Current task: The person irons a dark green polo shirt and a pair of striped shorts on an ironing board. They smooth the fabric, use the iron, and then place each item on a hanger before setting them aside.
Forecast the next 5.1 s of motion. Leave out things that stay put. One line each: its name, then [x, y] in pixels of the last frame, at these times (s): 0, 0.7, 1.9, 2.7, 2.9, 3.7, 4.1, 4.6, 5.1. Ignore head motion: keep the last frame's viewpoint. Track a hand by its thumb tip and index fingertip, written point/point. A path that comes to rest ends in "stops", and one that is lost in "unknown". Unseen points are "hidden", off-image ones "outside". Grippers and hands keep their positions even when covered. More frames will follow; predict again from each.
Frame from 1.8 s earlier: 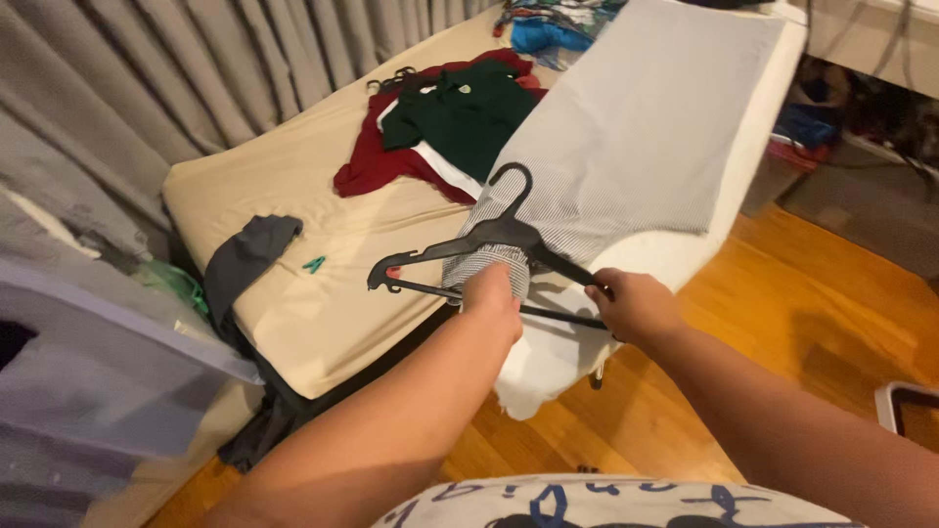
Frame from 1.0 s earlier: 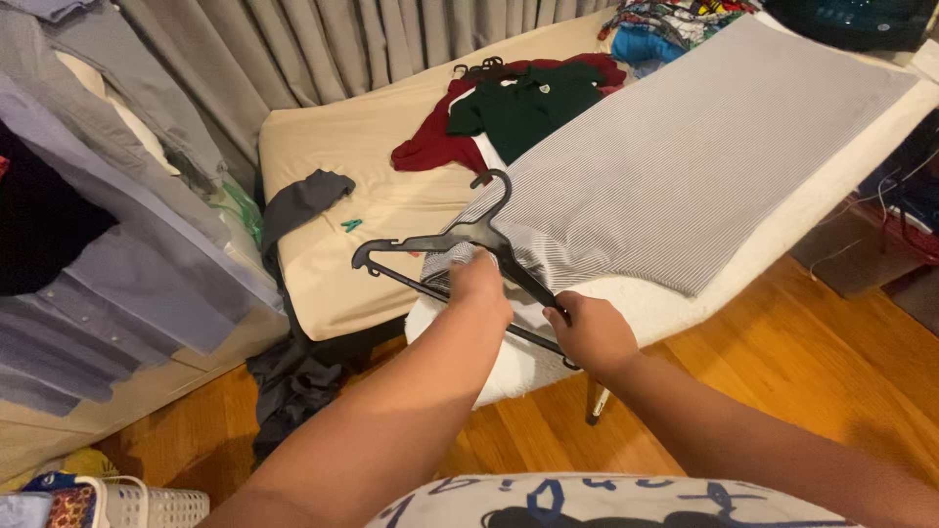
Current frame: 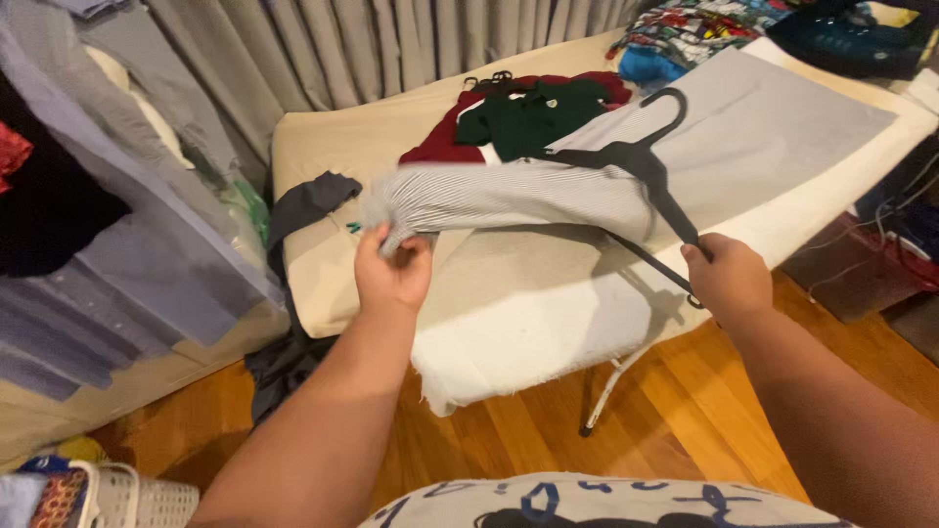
black plastic hanger: [632, 158] [637, 184] [104, 143] [247, 125] [278, 112] outside [456, 22] [498, 34] [553, 35]
grey and white striped shorts: [638, 179] [648, 192] [250, 287] [285, 282] [327, 236] [399, 159] [406, 128] [434, 160] [466, 142]
left hand: [382, 226]/[391, 222] [561, 223]/[566, 228] [192, 241]/[161, 236] [134, 223]/[126, 223] [241, 193]/[242, 175] [404, 84]/[396, 79] [422, 96]/[416, 84] [445, 107]/[447, 98] [461, 75]/[460, 80]
right hand: [684, 251]/[691, 255] [687, 295]/[684, 294] [293, 221]/[291, 220] [373, 172]/[372, 174] [417, 152]/[417, 150] [486, 91]/[492, 40] [477, 89]/[473, 84] [518, 109]/[520, 99] [553, 105]/[557, 97]

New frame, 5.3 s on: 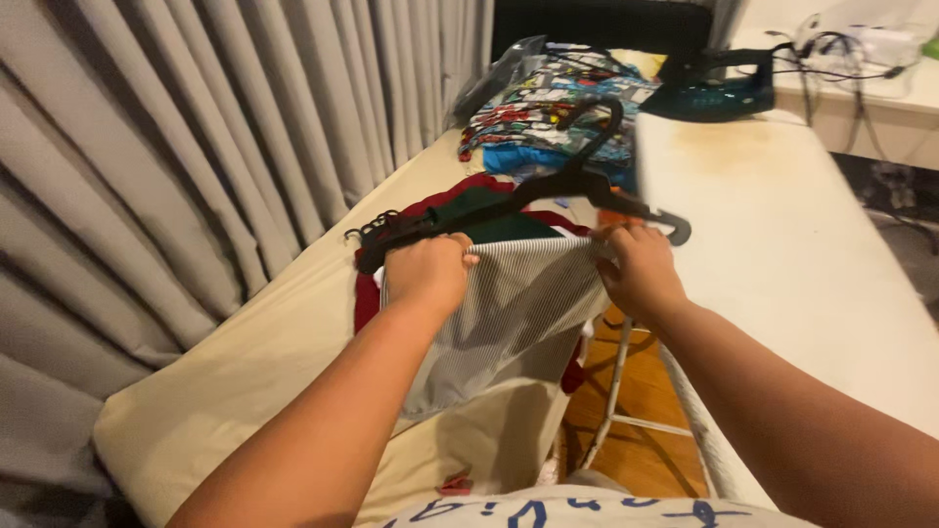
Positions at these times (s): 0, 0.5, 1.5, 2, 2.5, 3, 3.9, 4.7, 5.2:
black plastic hanger: [568, 183] [502, 110] [409, 98] [457, 68] [535, 24] [405, 125] [390, 199] stops
grey and white striped shorts: [506, 320] [477, 272] [465, 204] [491, 187] [565, 181] [473, 228] [467, 255] stops
left hand: [473, 250]/[462, 251] [438, 196]/[428, 202] [420, 171]/[412, 176] [457, 158]/[449, 158] [534, 129]/[522, 130] [411, 196]/[405, 189] [454, 275]/[435, 265] [446, 199]/[421, 178] [448, 189]/[420, 168]
right hand: [600, 263]/[596, 240] [545, 193]/[539, 159] [517, 146]/[507, 122] [520, 165]/[519, 128] [588, 138]/[599, 89] [482, 185]/[470, 148] [476, 222]/[461, 209] [487, 197]/[471, 175] [482, 186]/[467, 163]

